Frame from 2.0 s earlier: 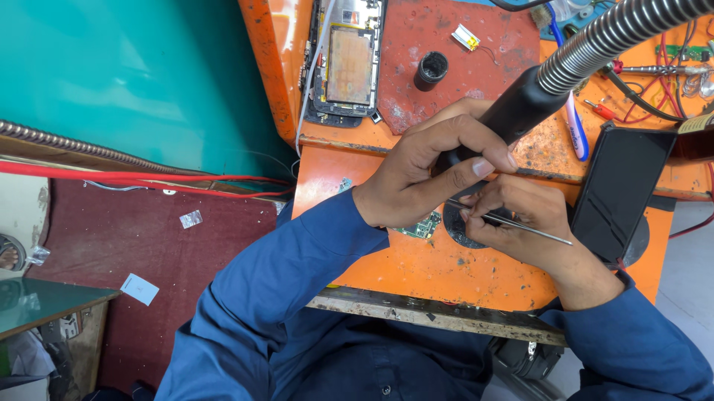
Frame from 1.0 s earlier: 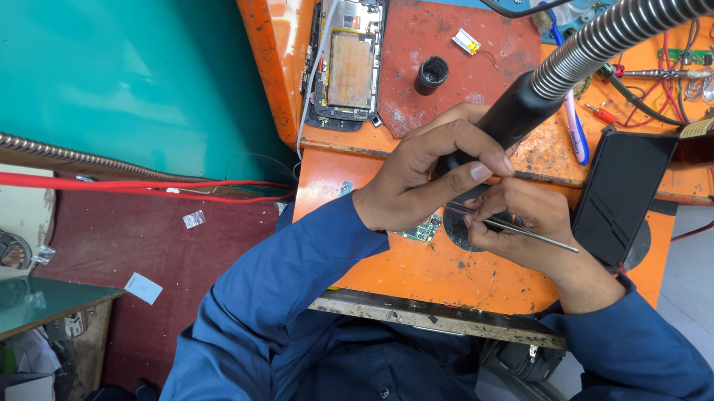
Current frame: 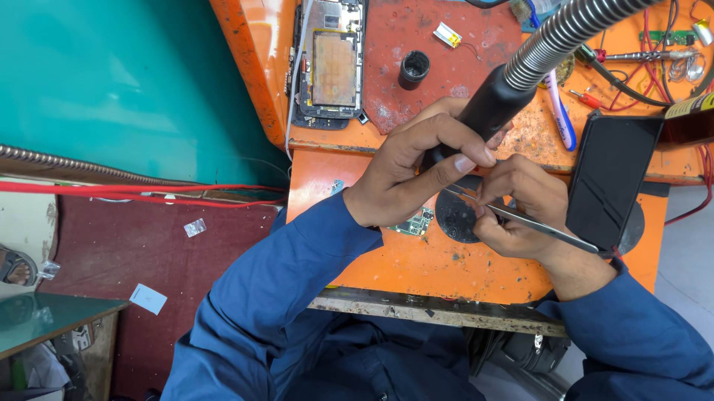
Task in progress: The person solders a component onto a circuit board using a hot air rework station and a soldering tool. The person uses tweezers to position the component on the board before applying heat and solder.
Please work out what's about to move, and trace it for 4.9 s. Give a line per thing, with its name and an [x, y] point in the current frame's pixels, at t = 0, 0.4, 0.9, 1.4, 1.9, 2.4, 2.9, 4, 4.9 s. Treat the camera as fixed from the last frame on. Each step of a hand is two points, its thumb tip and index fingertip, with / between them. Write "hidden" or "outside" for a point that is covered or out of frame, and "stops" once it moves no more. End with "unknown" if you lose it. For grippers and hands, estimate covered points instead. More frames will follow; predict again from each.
metal tweezers: [521, 218] [519, 220] [519, 216] [508, 219] [497, 219] [495, 216] [495, 217] [495, 217] [495, 227]
right hand: [483, 205]/[486, 199] [483, 209]/[478, 204] [481, 205]/[481, 203] [470, 211]/[468, 206] [454, 212]/[467, 207] [455, 211]/[468, 208] [452, 216]/[466, 208] [453, 213]/[466, 209] [451, 221]/[464, 220]

